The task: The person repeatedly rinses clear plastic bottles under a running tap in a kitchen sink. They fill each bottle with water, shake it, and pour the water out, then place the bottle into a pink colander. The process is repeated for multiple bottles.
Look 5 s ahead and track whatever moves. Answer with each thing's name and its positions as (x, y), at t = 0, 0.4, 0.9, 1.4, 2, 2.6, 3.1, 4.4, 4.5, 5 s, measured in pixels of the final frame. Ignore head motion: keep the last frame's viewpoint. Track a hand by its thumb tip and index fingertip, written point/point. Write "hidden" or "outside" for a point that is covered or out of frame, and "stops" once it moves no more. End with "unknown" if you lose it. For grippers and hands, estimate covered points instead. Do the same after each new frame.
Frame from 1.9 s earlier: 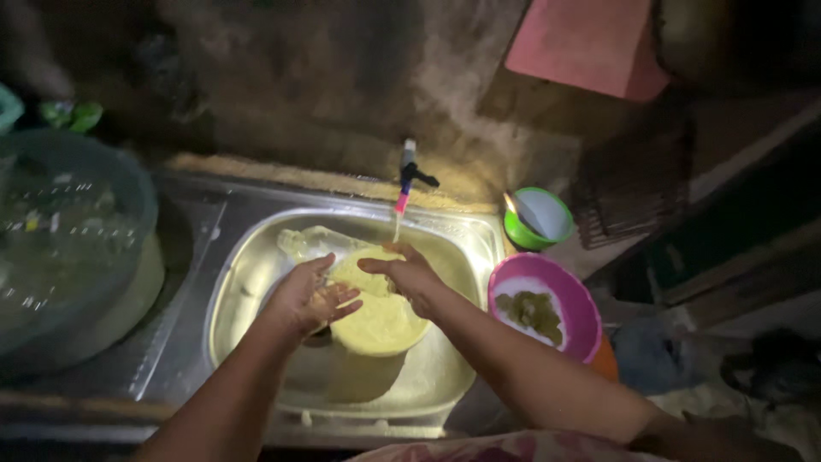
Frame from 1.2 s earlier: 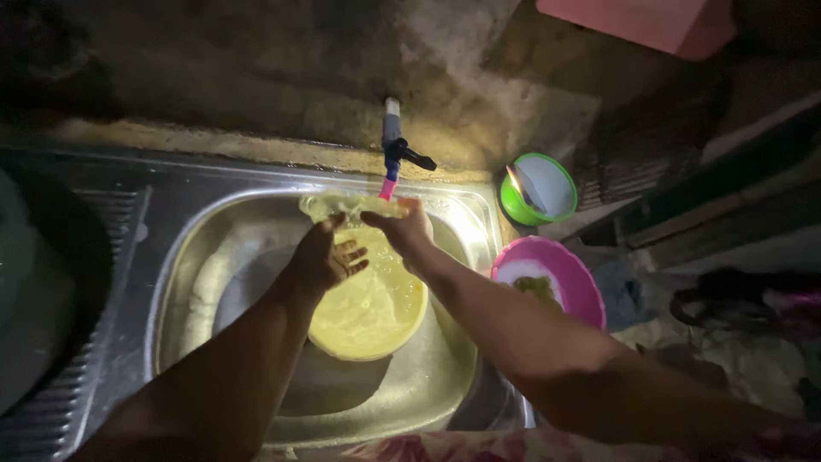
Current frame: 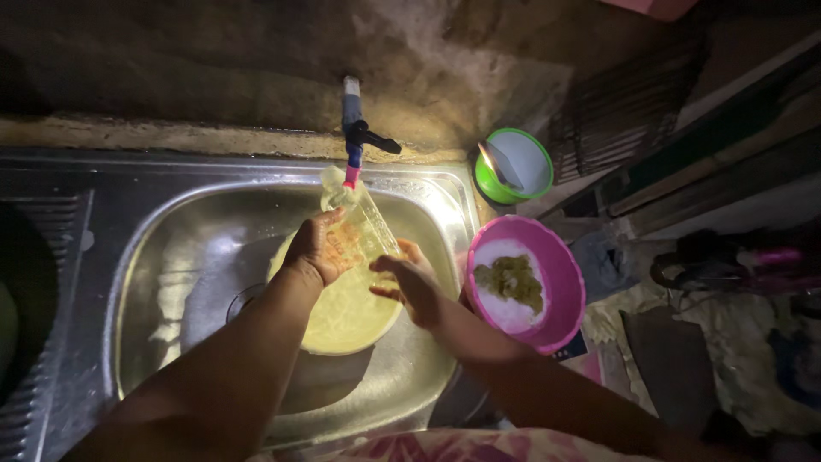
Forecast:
clear plastic bottle: (361, 230) (363, 248) (364, 252) (375, 258) (358, 253) (342, 235) (347, 250) (315, 226) stops
left hand: (340, 209)/(355, 214) (327, 196)/(354, 206) (331, 204)/(350, 213) (344, 203)/(355, 210) (334, 188)/(353, 210) (305, 187)/(345, 198) (323, 206)/(341, 218) (240, 227)/(249, 233) (234, 229)/(248, 234) (251, 255)/(267, 254)
right hand: (376, 263)/(389, 241) (377, 281)/(383, 265) (379, 303)/(391, 274) (373, 314)/(385, 274) (367, 297)/(365, 263) (346, 304)/(372, 255) (334, 251)/(346, 245) (298, 256)/(281, 200) (296, 256)/(275, 202) (282, 244)/(277, 230)

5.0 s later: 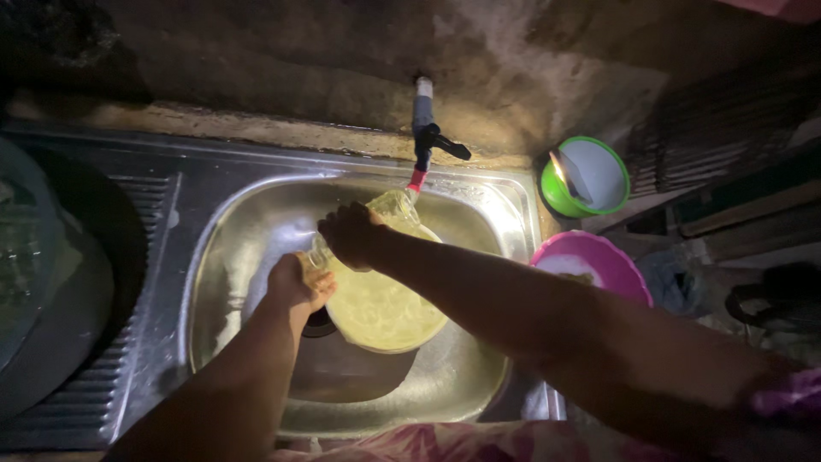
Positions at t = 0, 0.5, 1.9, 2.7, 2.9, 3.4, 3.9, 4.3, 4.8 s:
clear plastic bottle: (364, 227) (383, 240) (413, 260) (413, 263) (415, 267) (412, 270) (410, 268) (410, 266) (393, 273)
left hand: (305, 251)/(319, 251) (319, 236)/(328, 240) (425, 232)/(406, 200) (424, 233)/(406, 200) (424, 235)/(405, 201) (424, 233)/(406, 200) (423, 232)/(406, 198) (422, 227)/(405, 198) (360, 267)/(374, 287)
right hand: (336, 242)/(332, 229) (366, 263)/(365, 212) (409, 263)/(419, 238) (407, 263)/(418, 239) (407, 265)/(418, 242) (406, 264)/(418, 241) (405, 262)/(416, 239) (405, 261)/(415, 238) (394, 259)/(400, 244)

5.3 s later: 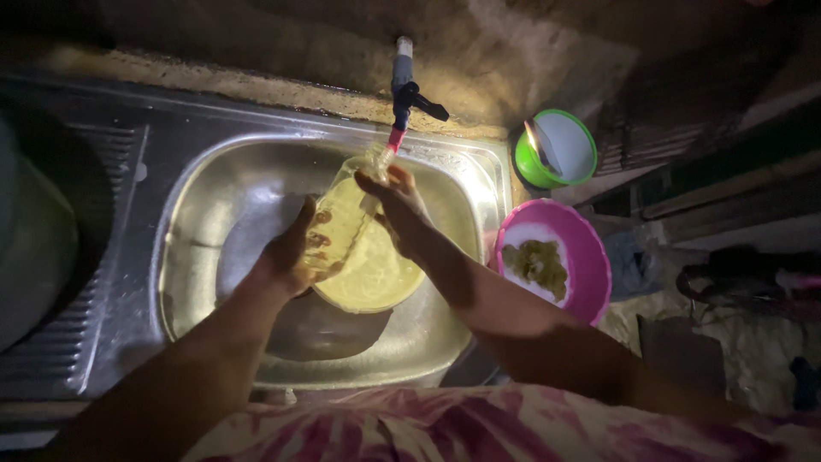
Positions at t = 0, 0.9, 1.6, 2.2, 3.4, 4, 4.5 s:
clear plastic bottle: (344, 214) (322, 190) (331, 175) (310, 213) (318, 198) (341, 163) (333, 180)
left hand: (305, 203)/(331, 218) (271, 139)/(274, 162) (321, 149)/(297, 105) (248, 192)/(297, 212) (286, 201)/(313, 200) (358, 108)/(296, 82) (273, 167)/(297, 173)
right hand: (360, 176)/(381, 167) (390, 176)/(394, 172) (399, 197)/(391, 192) (365, 164)/(375, 142) (355, 146)/(356, 115) (388, 196)/(378, 191) (414, 137)/(415, 123)

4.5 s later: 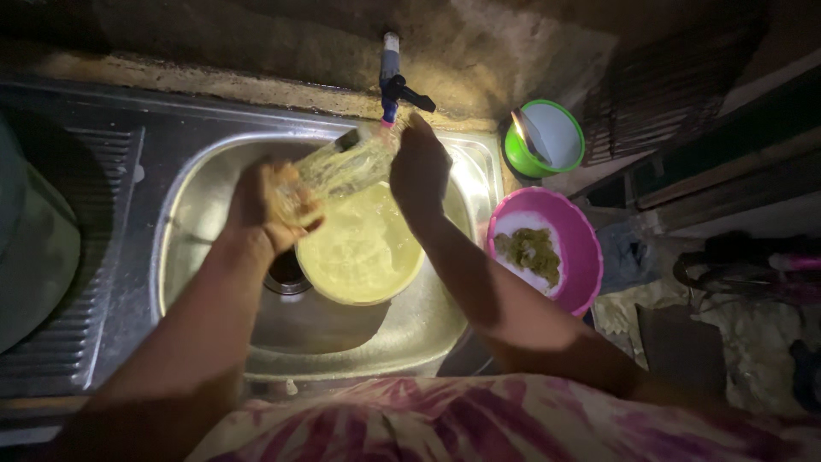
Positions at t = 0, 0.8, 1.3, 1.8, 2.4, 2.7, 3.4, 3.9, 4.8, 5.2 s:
clear plastic bottle: (333, 173) (343, 160) (321, 171) (313, 169) (299, 177) (279, 172) (312, 165) (319, 187) (311, 204) (326, 182)
left hand: (275, 162)/(298, 169) (362, 115)/(308, 84) (264, 152)/(282, 169) (273, 117)/(269, 124) (278, 165)/(322, 187) (244, 166)/(281, 157) (248, 130)/(255, 134) (258, 159)/(273, 179) (271, 198)/(304, 211) (330, 143)/(289, 117)
right hand: (409, 130)/(411, 115) (376, 193)/(361, 187) (395, 129)/(395, 114) (395, 160)/(387, 167) (314, 143)/(304, 99) (297, 151)/(293, 98) (385, 145)/(375, 144) (385, 161)/(379, 158) (365, 148)/(363, 133) (371, 211)/(368, 211)

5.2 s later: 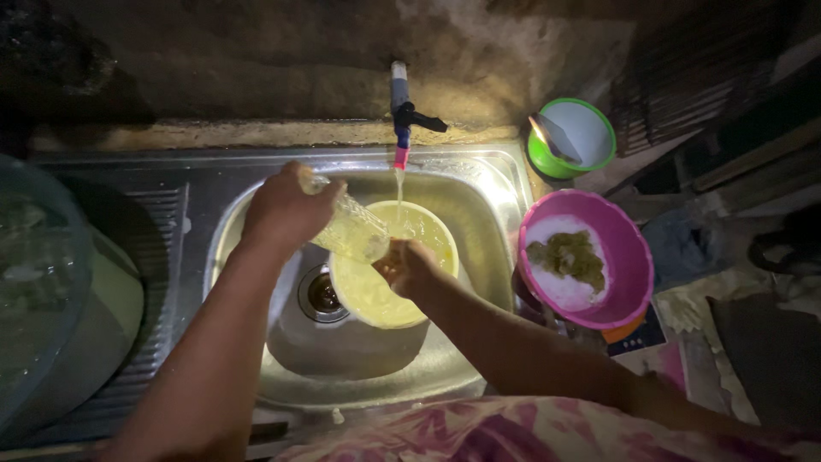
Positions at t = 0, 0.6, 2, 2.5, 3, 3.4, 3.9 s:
clear plastic bottle: (343, 222) (367, 233) (367, 229) (366, 229) (340, 235) (341, 213) (340, 244)
left hand: (339, 187)/(299, 168) (340, 258)/(361, 257) (339, 251)/(360, 250) (337, 253)/(358, 249) (302, 200)/(266, 219) (279, 193)/(289, 203) (281, 223)/(301, 239)
right hand: (391, 241)/(388, 242) (372, 170)/(389, 153) (375, 166)/(392, 151) (374, 166)/(393, 150) (404, 218)/(391, 220) (411, 192)/(405, 195) (403, 207)/(400, 209)

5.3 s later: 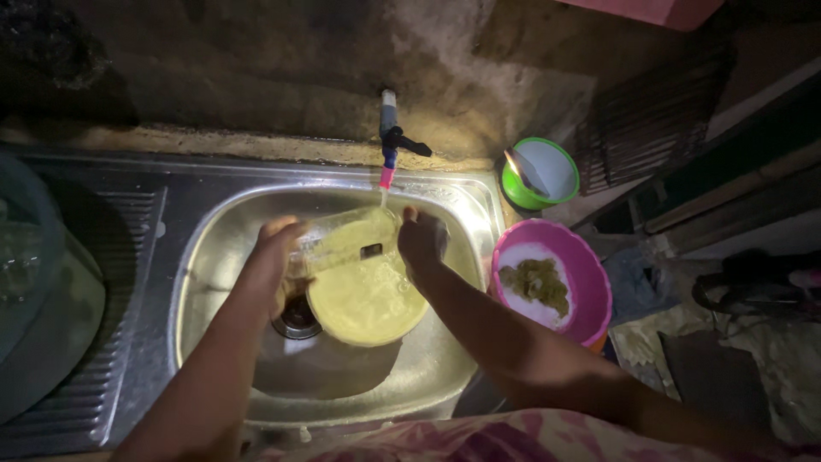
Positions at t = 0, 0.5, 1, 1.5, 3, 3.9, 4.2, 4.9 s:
clear plastic bottle: (345, 244) (324, 250) (344, 225) (322, 256) (350, 220) (351, 262) (368, 272) (360, 254)
left hand: (294, 218)/(298, 230) (272, 251)/(295, 255) (324, 203)/(310, 181) (281, 250)/(298, 257) (367, 206)/(332, 162) (375, 224)/(357, 217) (379, 249)/(381, 265) (361, 244)/(350, 216)
right hand: (407, 212)/(405, 226) (379, 197)/(381, 181) (401, 216)/(397, 235) (369, 204)/(376, 188) (383, 257)/(372, 263) (365, 246)/(355, 273) (386, 249)/(361, 287) (376, 280)/(366, 263)

